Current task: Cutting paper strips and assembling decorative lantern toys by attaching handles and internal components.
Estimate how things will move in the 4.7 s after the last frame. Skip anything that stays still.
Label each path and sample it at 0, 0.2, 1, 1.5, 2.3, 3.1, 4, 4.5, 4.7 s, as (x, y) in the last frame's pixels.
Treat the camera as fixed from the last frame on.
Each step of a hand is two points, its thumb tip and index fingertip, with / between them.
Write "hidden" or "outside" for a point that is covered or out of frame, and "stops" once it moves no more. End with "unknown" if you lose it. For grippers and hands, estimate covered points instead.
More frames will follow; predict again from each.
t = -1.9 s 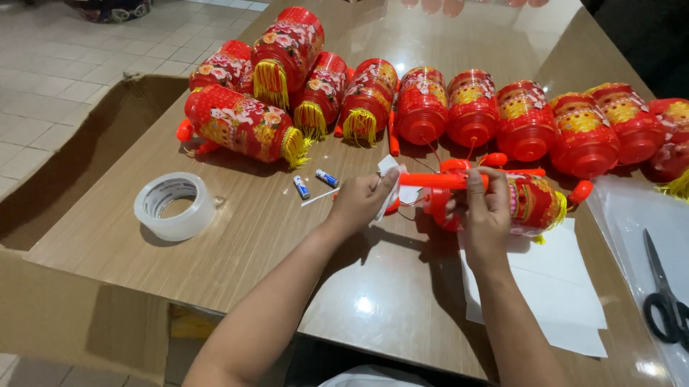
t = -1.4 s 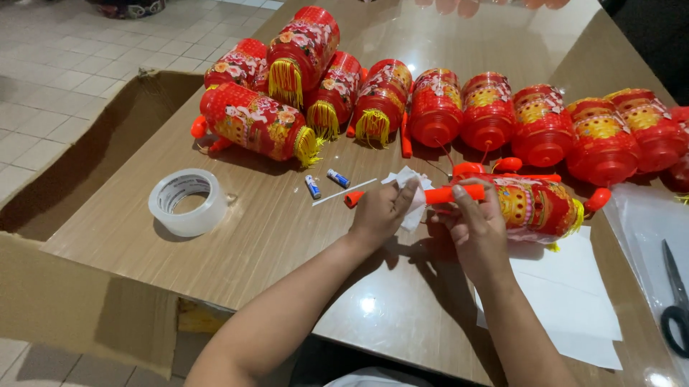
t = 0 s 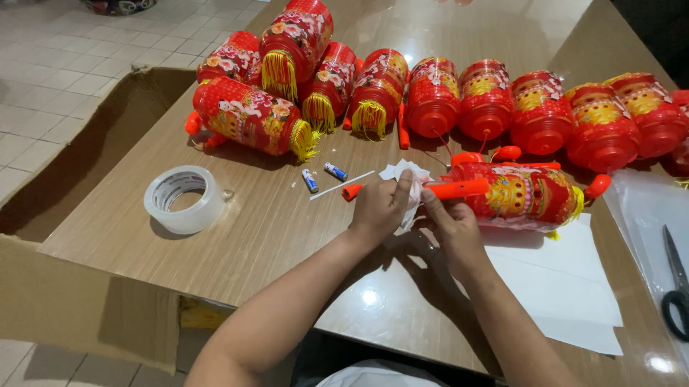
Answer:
crumpled white tissue: (412, 193) (404, 182) (427, 193) (398, 168) (413, 176) (397, 168) (400, 166) (388, 154) (384, 154)
red plastic handle tube: (452, 190) (453, 189) (462, 180) (428, 195) (424, 206) (421, 199) (424, 199) (418, 189) (416, 185)
left hand: (412, 174)/(398, 211) (399, 166)/(396, 208) (429, 197)/(433, 195) (398, 166)/(403, 163) (422, 182)/(412, 181) (408, 168)/(397, 178) (413, 170)/(398, 176) (398, 159)/(392, 165) (384, 154)/(390, 158)
right hand: (425, 197)/(417, 196) (436, 191)/(423, 188) (453, 177)/(433, 201) (418, 213)/(411, 206) (411, 212)/(407, 210) (406, 209)/(419, 197) (412, 203)/(421, 195) (417, 198)/(415, 194) (422, 195)/(411, 194)

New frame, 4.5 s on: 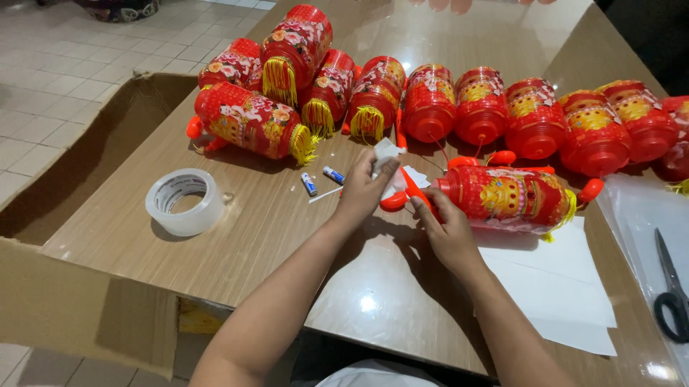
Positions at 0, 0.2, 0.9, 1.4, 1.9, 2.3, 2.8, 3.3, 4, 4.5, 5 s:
crumpled white tissue: (385, 158) (382, 158) (398, 171) (412, 183) (401, 171) (396, 170) (385, 161) (407, 179) (412, 184) (393, 170) (413, 181)
red plastic handle tube: (416, 191) (414, 188) (427, 202) (421, 221) (402, 218) (399, 210) (401, 199) (409, 224) (418, 224) (415, 206) (427, 200)
left hand: (396, 163)/(390, 168) (382, 158)/(388, 162) (396, 164)/(408, 173) (417, 172)/(418, 174) (399, 159)/(407, 170) (397, 155)/(401, 167) (394, 162)/(397, 167) (402, 173)/(399, 174) (402, 181)/(412, 174) (386, 164)/(391, 153) (420, 189)/(428, 176)
right hand: (415, 200)/(412, 197) (419, 197)/(409, 197) (436, 189)/(407, 214) (428, 196)/(400, 223) (409, 208)/(390, 212) (401, 214)/(394, 202) (411, 205)/(389, 202) (406, 211)/(399, 201) (419, 202)/(401, 191) (416, 200)/(397, 205) (423, 193)/(408, 215)

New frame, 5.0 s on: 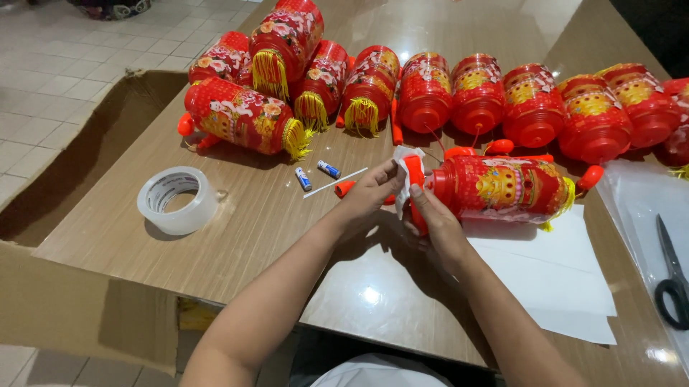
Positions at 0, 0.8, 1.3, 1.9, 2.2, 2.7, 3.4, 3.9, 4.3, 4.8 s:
crumpled white tissue: (404, 172) (415, 184) (400, 170) (370, 157) (401, 180) (310, 124) (280, 158) (407, 172) (406, 179) (410, 189)
red plastic handle tube: (417, 191) (430, 173) (426, 179) (387, 178) (411, 187) (320, 130) (295, 161) (267, 182) stops
small red wired handle cap: (344, 189) (344, 189) (344, 189) (344, 189) (344, 189) (344, 189) (347, 186) (403, 191) stops
left hand: (411, 181)/(420, 167) (416, 185)/(405, 190) (397, 164)/(386, 189) (365, 143)/(373, 164) (411, 199)/(403, 175) (330, 143)/(318, 135) (292, 169)/(271, 166) (399, 175)/(401, 168) (400, 198)/(409, 177) (409, 202)/(415, 182)
right hand: (415, 185)/(400, 207) (430, 179)/(416, 192) (477, 163)/(458, 173) (432, 178)/(428, 166) (421, 187)/(421, 175) (379, 210)/(383, 188) (348, 197)/(345, 179) (393, 200)/(394, 171) (416, 191)/(407, 168) (437, 177)/(401, 176)

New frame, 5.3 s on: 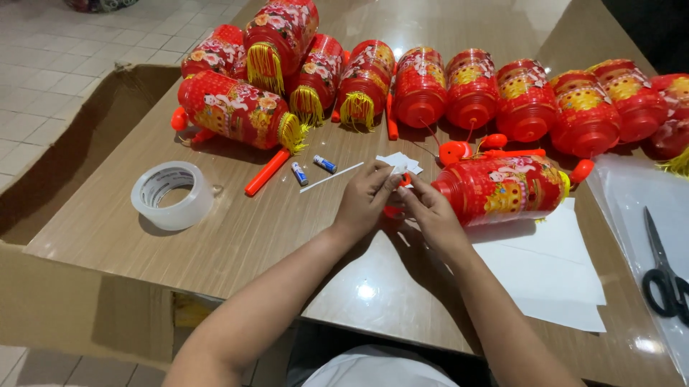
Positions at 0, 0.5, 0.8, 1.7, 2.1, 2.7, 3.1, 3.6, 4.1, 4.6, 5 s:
crumpled white tissue: (397, 172) (399, 164) (402, 172) (283, 116) (250, 141) (316, 159) (327, 141) (296, 159) (393, 134) (385, 133) (316, 148)
red plastic handle tube: (268, 172) (268, 172) (268, 172) (268, 172) (276, 160) (338, 177) (424, 185) (400, 197) (409, 201) stops
red lantern with yellow tassel: (502, 189) (520, 200) (526, 210) (518, 196) stops
small red wired handle cap: (405, 180) (428, 168) (417, 175) (382, 182) stops
blue and white battery: (299, 173) (299, 173) (299, 173) (299, 173) (299, 173) (299, 170) (298, 168) (298, 166) (411, 155) hidden hidden
left hand: (399, 178)/(406, 170) (393, 174)/(401, 159) (401, 185)/(414, 180) (277, 117)/(285, 109) (284, 157)/(269, 158) (333, 190)/(326, 178) (359, 167)/(341, 163) (320, 170)/(297, 170) (411, 157)/(410, 151) (402, 160)/(406, 145) (322, 169)/(325, 158)
right hand: (403, 193)/(402, 169) (424, 177)/(423, 162) (406, 193)/(411, 173) (395, 212)/(398, 170) (396, 203)/(398, 171) (388, 201)/(381, 188) (426, 175)/(415, 169) (385, 201)/(385, 190) (395, 197)/(391, 185) stops

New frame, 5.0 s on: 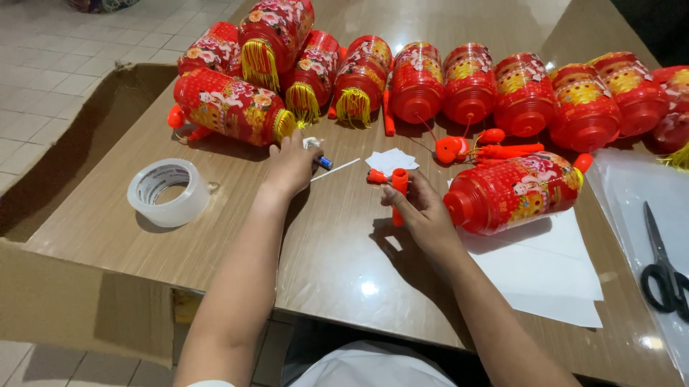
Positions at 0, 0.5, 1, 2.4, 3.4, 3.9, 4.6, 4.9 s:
crumpled white tissue: (312, 144) (340, 152) (336, 169) (315, 153) stops
red plastic handle tube: (399, 195) (395, 190) (391, 197) (428, 184) (398, 185) stops
small red wired handle cap: (376, 177) (376, 177) (376, 177) (377, 183) (380, 158) stops
blue and white battery: (323, 161) (359, 161) (362, 180) (428, 150) hidden hidden hidden hidden
left hand: (318, 165)/(322, 154) (355, 169)/(356, 158) (363, 183)/(365, 171) (381, 189)/(381, 184) (382, 157)/(374, 133) (384, 159)/(377, 138) (386, 160)/(381, 147) (388, 162)/(381, 151)
right hand: (388, 191)/(385, 181) (383, 197)/(383, 183) (378, 207)/(380, 186) (423, 166)/(414, 159) (392, 190)/(396, 182) stops

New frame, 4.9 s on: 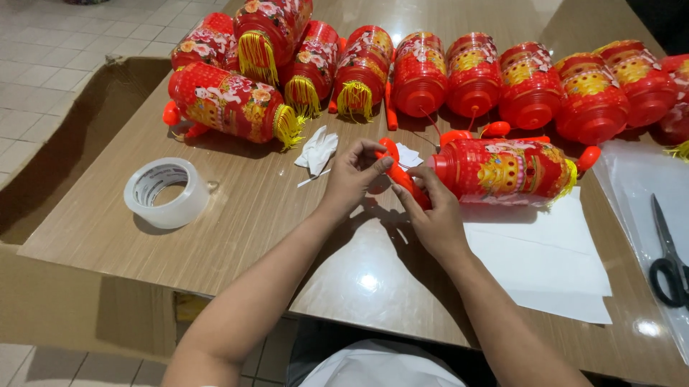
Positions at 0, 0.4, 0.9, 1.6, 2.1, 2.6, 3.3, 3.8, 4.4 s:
red plastic handle tube: (402, 181) (401, 179) (406, 185) (406, 185) (413, 206) (407, 192) (405, 196) (404, 185) (404, 187)
small red wired handle cap: (386, 160) (389, 160) (391, 159) (388, 165) (394, 173) (393, 170) (392, 173) (389, 169) (386, 171)
left hand: (393, 159)/(385, 148) (393, 160)/(391, 141) (394, 158)/(390, 146) (393, 161)/(394, 155) (395, 167)/(399, 159) (392, 165)/(396, 155) (395, 164)/(396, 154) (398, 162)/(393, 159) (394, 162)/(390, 162)
right hand: (394, 188)/(404, 176) (400, 184)/(400, 175) (395, 187)/(401, 178) (395, 188)/(404, 178) (410, 181)/(397, 189) (396, 191)/(407, 181) (405, 181)/(393, 189) (393, 191)/(402, 174) (395, 192)/(401, 176)

